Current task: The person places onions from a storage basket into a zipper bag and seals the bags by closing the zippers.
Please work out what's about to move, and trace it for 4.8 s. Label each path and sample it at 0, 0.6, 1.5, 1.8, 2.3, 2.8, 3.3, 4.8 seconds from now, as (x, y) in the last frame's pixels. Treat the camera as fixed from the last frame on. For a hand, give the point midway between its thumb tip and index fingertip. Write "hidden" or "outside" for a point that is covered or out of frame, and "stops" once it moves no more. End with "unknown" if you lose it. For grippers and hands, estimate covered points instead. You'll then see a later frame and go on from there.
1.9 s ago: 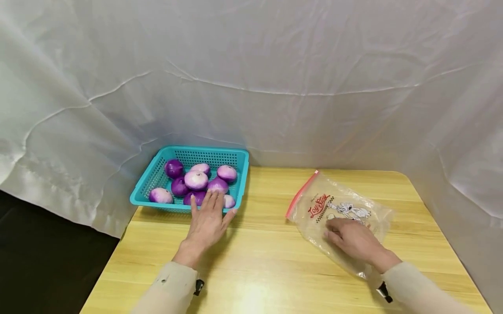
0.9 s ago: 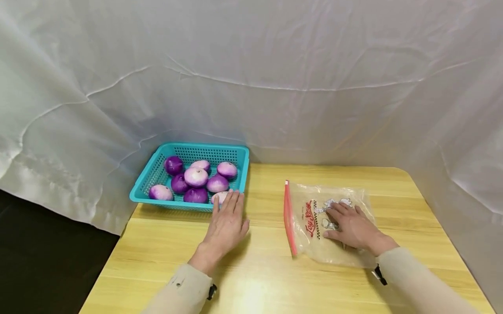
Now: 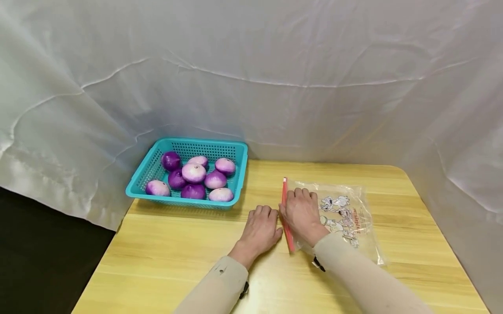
clear bag with red zipper: (331, 220) (335, 221) (323, 224) (319, 223) (320, 226) (321, 230) (309, 224) (311, 224)
left hand: (279, 222) (282, 218) (286, 211) (284, 208) (279, 213) (277, 206) (266, 214) (231, 187)
right hand: (288, 203) (296, 204) (315, 201) (322, 202) (321, 206) (320, 207) (318, 202) (321, 201)

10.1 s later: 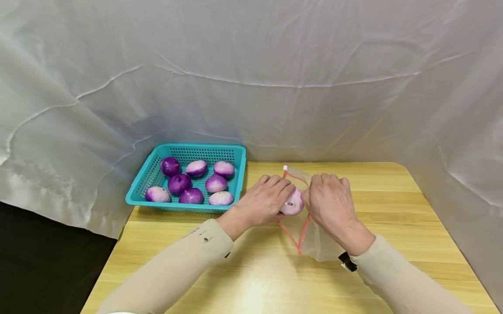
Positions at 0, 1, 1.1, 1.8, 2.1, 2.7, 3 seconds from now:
pale purple onion: (292, 201) (308, 210) stops
left hand: (291, 202) (281, 198) (276, 198) (271, 199) (270, 200) (256, 196) (229, 181)

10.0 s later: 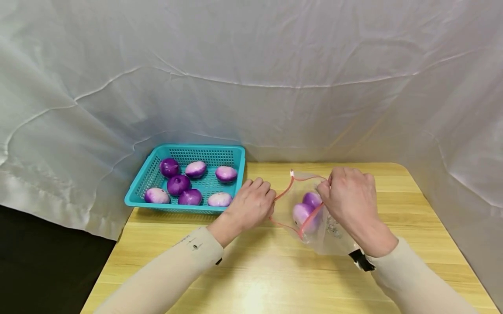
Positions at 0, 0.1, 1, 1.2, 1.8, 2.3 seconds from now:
clear bag with red zipper: (319, 216) (320, 215) (317, 219) (317, 219) (313, 221) (309, 221)
left hand: (272, 200) (273, 198) (268, 196) (268, 197) (252, 195) (234, 187)
right hand: (334, 188) (334, 189) (330, 193) (330, 192) (326, 193) (320, 194)

